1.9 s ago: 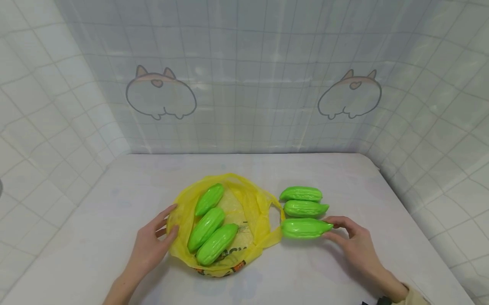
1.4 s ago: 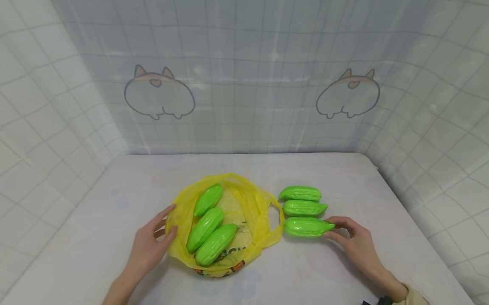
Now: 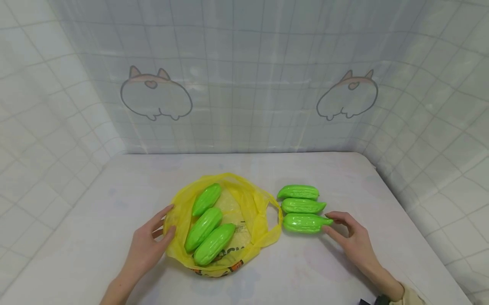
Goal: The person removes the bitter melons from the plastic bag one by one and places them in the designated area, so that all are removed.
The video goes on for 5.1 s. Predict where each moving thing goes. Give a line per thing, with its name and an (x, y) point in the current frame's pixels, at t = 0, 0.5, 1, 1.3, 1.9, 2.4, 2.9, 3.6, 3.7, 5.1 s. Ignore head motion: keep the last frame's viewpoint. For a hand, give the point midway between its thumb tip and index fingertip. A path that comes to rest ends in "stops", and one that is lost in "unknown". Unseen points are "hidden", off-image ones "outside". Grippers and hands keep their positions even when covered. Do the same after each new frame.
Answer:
right hand: (320, 222) (324, 221) (317, 224) (306, 225) (287, 228) (270, 233) (255, 232) (236, 231) (232, 231) (222, 238)

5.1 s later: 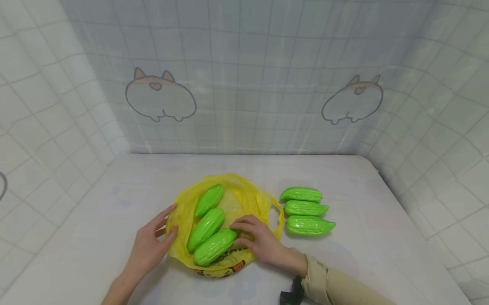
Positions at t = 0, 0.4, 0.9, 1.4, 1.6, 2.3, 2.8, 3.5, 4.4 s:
green bitter melon: (215, 247) (215, 247) (216, 248) (224, 242) (228, 240) (248, 231) (264, 224) (307, 206) (336, 201)
right hand: (224, 238) (224, 240) (224, 241) (233, 237) (238, 235) (257, 230) (274, 223) (318, 211) (349, 204)

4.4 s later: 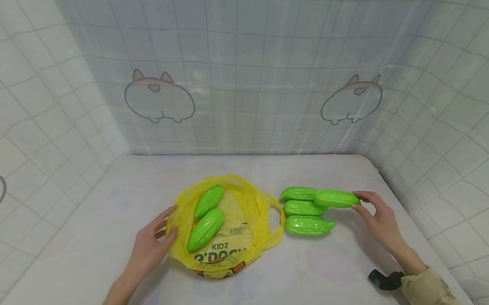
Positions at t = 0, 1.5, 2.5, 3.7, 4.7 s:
right hand: (349, 202) (355, 202) (356, 201) (355, 198) (342, 194)

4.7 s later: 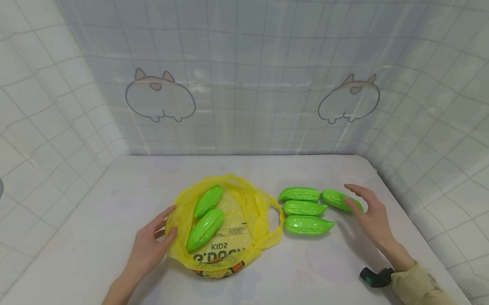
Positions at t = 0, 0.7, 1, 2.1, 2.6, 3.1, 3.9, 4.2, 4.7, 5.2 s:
green bitter melon: (206, 230) (206, 230) (206, 230) (206, 230) (206, 230) (206, 229) (206, 231) (205, 231) (209, 233) (217, 228)
right hand: (341, 194) (298, 203) (276, 210) (227, 221) (216, 219) (209, 218) (209, 221) (210, 222) (213, 225) (223, 222)

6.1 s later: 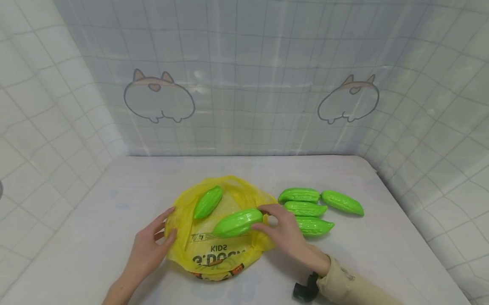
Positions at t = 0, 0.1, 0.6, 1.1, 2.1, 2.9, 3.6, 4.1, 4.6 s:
green bitter melon: (238, 223) (241, 222) (254, 221) (283, 216) (337, 211) (355, 218) (352, 218) (349, 214) (348, 214)
right hand: (247, 220) (250, 220) (265, 220) (297, 218) (353, 215) (370, 221) (368, 221) (365, 218) (362, 217)

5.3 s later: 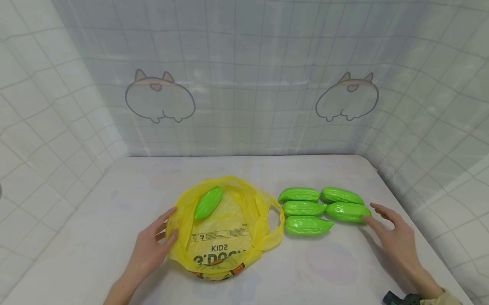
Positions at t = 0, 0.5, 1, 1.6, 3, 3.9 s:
right hand: (365, 212) (347, 205) (305, 207) (267, 202) (216, 193) (206, 193)

